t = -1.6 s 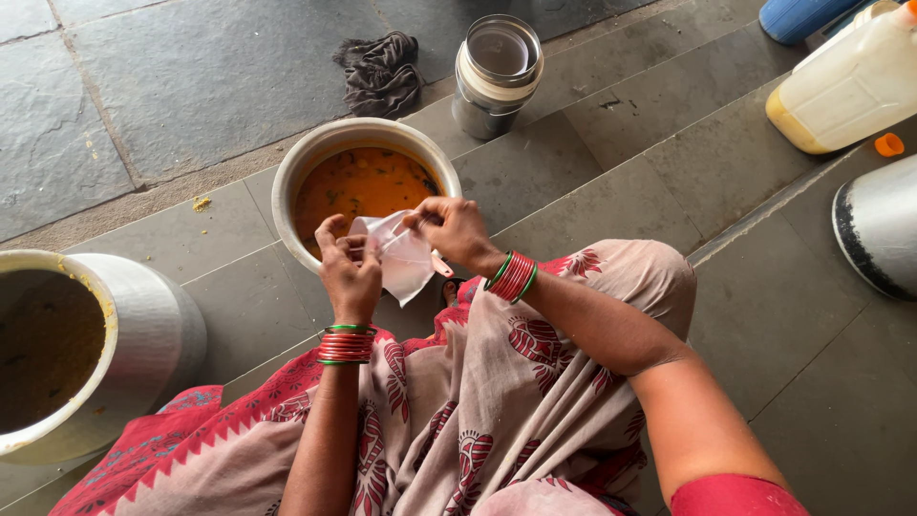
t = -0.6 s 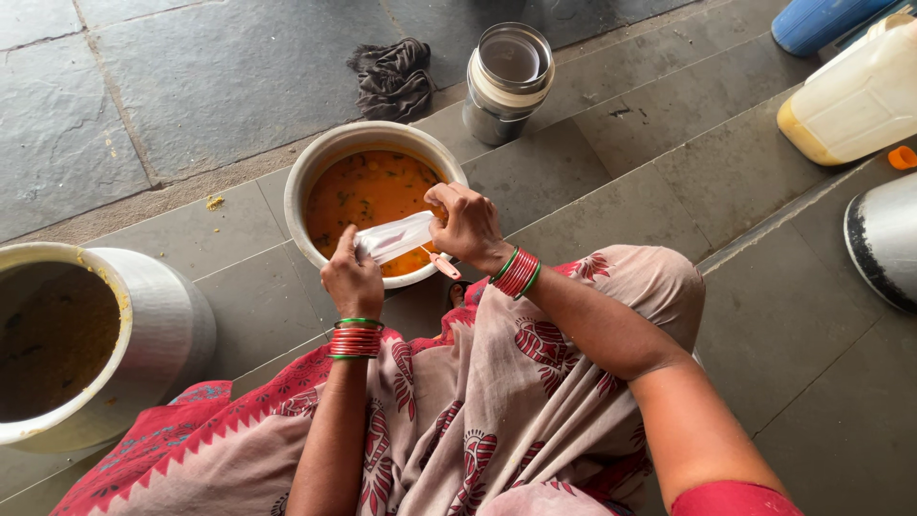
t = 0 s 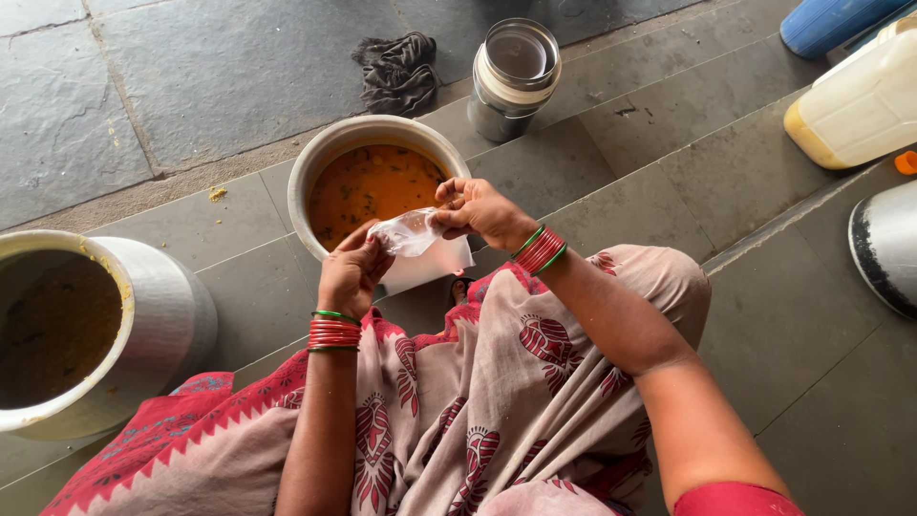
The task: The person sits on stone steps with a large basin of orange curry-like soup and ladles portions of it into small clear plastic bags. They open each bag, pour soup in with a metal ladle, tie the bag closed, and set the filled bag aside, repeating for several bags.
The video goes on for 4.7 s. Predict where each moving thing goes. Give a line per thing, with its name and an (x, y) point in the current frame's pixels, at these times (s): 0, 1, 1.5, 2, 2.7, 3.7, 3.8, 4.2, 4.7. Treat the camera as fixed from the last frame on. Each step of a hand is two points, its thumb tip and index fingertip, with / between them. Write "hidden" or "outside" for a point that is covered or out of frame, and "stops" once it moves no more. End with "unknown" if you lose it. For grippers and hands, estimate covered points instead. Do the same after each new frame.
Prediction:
small clear plastic bag: (418, 248) (397, 243) (320, 238) (296, 241) (282, 255) stops
metal ladle with pink handle: (433, 251) (433, 251) (412, 246) (399, 230) (414, 206) (412, 225) (408, 234) (391, 238) (413, 222)
left hand: (372, 237)/(375, 225) (357, 254)/(379, 237) (283, 243)/(279, 223) (256, 226)/(263, 236) (231, 238)/(245, 250) stops
right hand: (437, 213)/(439, 200) (418, 219)/(421, 200) (414, 265)/(436, 240) (403, 235)/(415, 250) (429, 225)/(430, 221) (429, 251)/(436, 248) (426, 257)/(432, 254) (413, 261)/(422, 263) (432, 248)/(439, 248)

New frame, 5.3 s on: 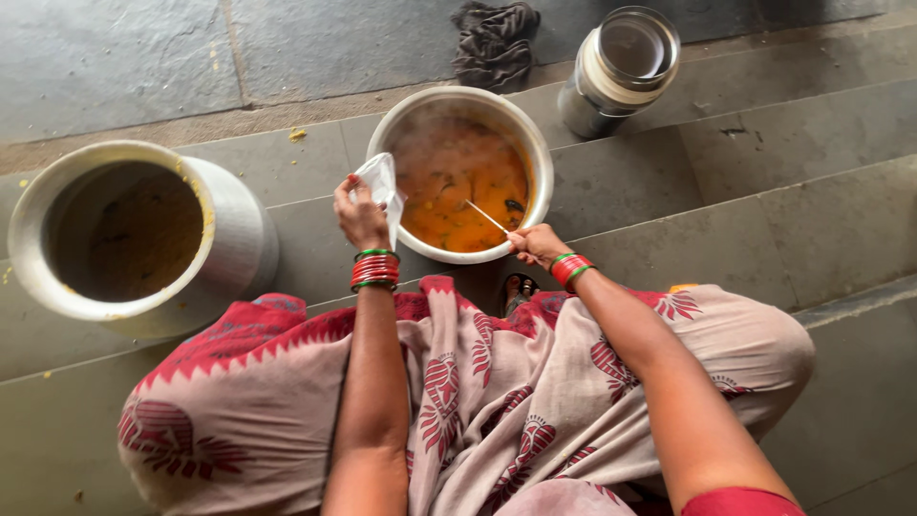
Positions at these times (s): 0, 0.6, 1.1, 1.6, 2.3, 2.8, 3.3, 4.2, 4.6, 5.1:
small clear plastic bag: (383, 191) (373, 187) (395, 189) (415, 203) (417, 197) (416, 194) (424, 190) (456, 225) (464, 229) (466, 224)
metal ladle with pink handle: (487, 216) (472, 209) (490, 204) (488, 220) (480, 218) (466, 228) (493, 224) (492, 245) stops
left hand: (350, 167)/(353, 175) (353, 167)/(352, 168) (404, 193)/(373, 172) (419, 207)/(395, 181) (425, 204)/(393, 173) (422, 200)/(392, 169) (433, 200)/(402, 160) (452, 235)/(444, 190) (460, 239)/(457, 196) (442, 226)/(448, 209)
right hand: (500, 229)/(497, 234) (506, 229)/(498, 230) (546, 239)/(535, 233) (551, 261)/(540, 246) (538, 269)/(534, 249) (543, 282)/(528, 255) (522, 241)/(522, 236) (479, 186)/(479, 186) (478, 207)/(481, 204) (478, 193)/(478, 201)

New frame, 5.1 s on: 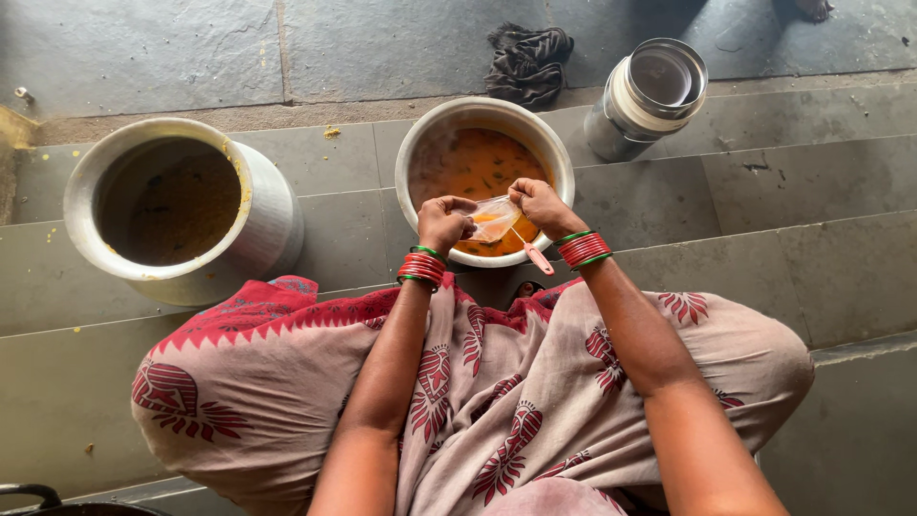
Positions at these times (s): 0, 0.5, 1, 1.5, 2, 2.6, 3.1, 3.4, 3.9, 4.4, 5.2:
left hand: (467, 218)/(475, 203) (449, 210)/(461, 201) (450, 211)/(461, 202) (449, 212)/(461, 204) (445, 210)/(459, 204) (477, 202)/(478, 198) (466, 198)/(466, 195) (464, 193)/(462, 192) (470, 189)/(476, 189) (461, 199)/(470, 197) (469, 230)/(471, 232)
right hand: (504, 191)/(503, 199) (508, 186)/(510, 195) (506, 182)/(508, 191) (507, 182)/(510, 191) (504, 182)/(505, 191) (517, 182)/(516, 186) (500, 197)/(495, 193) (508, 185)/(499, 181) (526, 191)/(518, 195) (507, 202)/(498, 199) (496, 218)/(488, 216)

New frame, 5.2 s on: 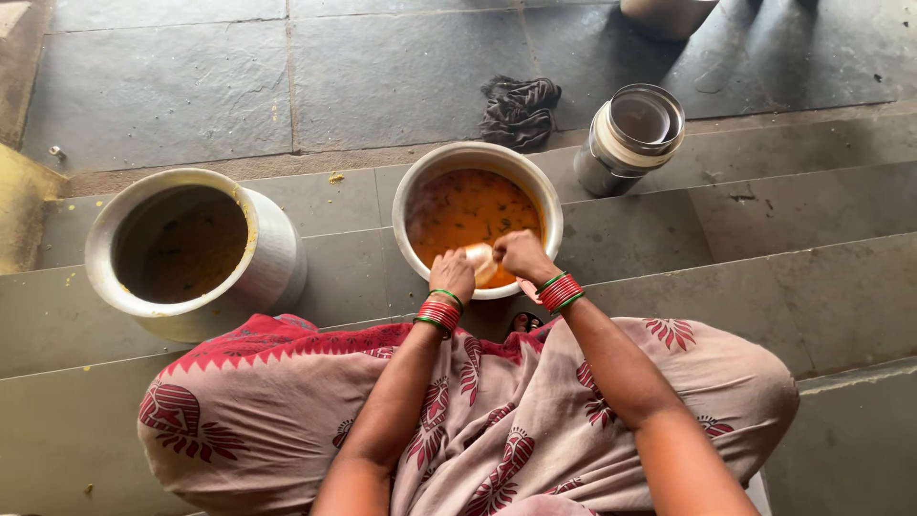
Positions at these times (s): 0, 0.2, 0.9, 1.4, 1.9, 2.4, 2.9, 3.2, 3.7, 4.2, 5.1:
small clear plastic bag: (481, 262) (484, 248) (490, 231) (485, 256) (465, 258) (480, 272) (489, 268) (494, 271) (498, 261) (491, 262) (480, 252)
left hand: (470, 266)/(472, 268) (462, 253)/(468, 255) (477, 235)/(481, 243) (479, 252)/(483, 255) (459, 234)/(463, 247) (485, 251)/(488, 252) (482, 248)/(485, 240) (487, 246)/(485, 244) (486, 247)/(493, 227) (485, 244)/(486, 236) (471, 237)/(472, 236)
right hand: (496, 253)/(488, 252) (504, 226)/(503, 224) (487, 240)/(486, 222) (496, 234)/(496, 230) (492, 260)/(482, 266) (489, 242)/(482, 236) (490, 233)/(493, 234) (495, 226)/(497, 230) (496, 226)/(498, 229) (489, 254)/(493, 236) (480, 251)/(483, 239)

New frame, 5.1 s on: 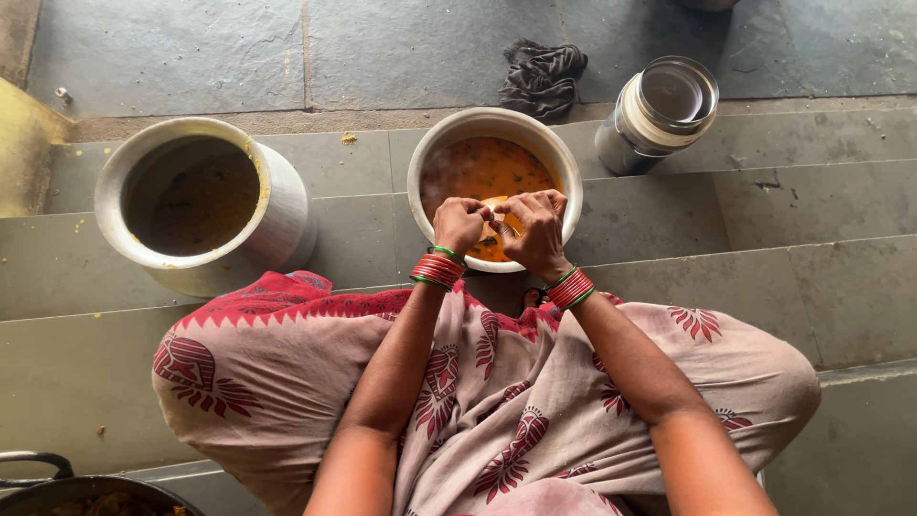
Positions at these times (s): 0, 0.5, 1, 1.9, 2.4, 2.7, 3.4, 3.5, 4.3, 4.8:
small clear plastic bag: (494, 224) (501, 231) (494, 215) (507, 206) (480, 210) (491, 245) (514, 239) (515, 239) (479, 221) (479, 230)
left hand: (485, 207)/(486, 206) (498, 212)/(495, 208) (490, 201)/(488, 200) (496, 217)/(495, 211) (475, 201)/(484, 203) (490, 216)/(494, 211) (503, 221)/(504, 215) (504, 225)/(507, 218) (477, 211)/(480, 215) (462, 210)/(467, 204)
right hand: (494, 222)/(499, 210) (499, 221)/(503, 216) (493, 221)/(500, 205) (532, 188)/(527, 189) (505, 211)/(495, 209) (505, 206)/(499, 202) (508, 208)/(508, 211) (505, 212)/(505, 212) (486, 222)/(490, 208) (486, 222)/(491, 218)

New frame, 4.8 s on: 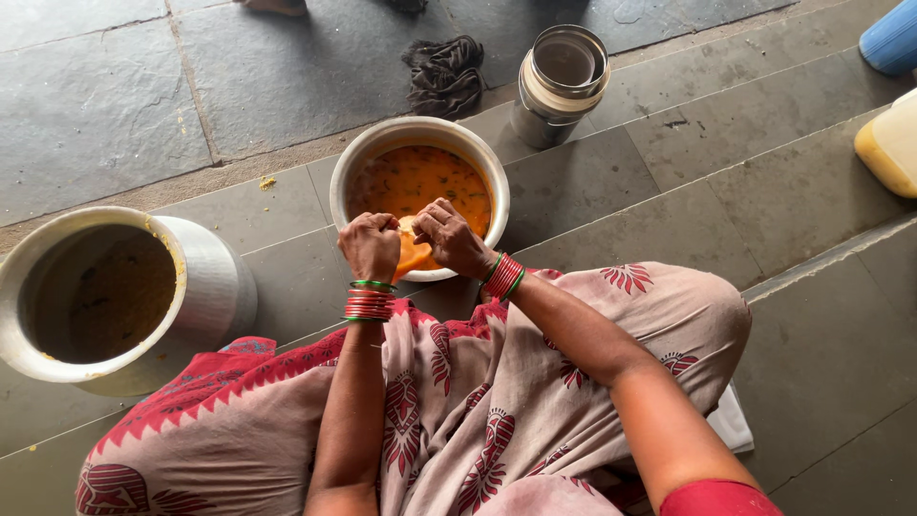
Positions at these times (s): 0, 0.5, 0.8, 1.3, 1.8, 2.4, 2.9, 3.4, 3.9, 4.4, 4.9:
small clear plastic bag: (411, 245) (435, 220) (562, 184) (696, 299) (702, 301) (702, 301) hidden hidden hidden hidden hidden
small clear plastic bag: hidden hidden hidden (697, 402) (697, 402) (705, 386) (684, 166) (472, 182) (457, 194) (465, 191) (453, 218)
left hand: (391, 229)/(395, 222) (403, 214)/(402, 193) (393, 244)/(393, 230) (350, 302)/(349, 291) (353, 301)/(350, 290) (363, 291)/(360, 281) (422, 227)/(427, 212) (437, 201)/(435, 198) (418, 196)/(418, 198) (408, 196)/(383, 184) (458, 213)/(431, 200)
right hand: (416, 235)/(419, 230) (448, 199)/(450, 193) (578, 173)/(585, 163) (693, 265)/(703, 265) (710, 376)/(731, 385) (726, 384)/(735, 389) (693, 202)/(696, 205) (468, 211)/(473, 208) (497, 188)/(491, 189) (499, 183)/(505, 181) (464, 225)/(470, 219)

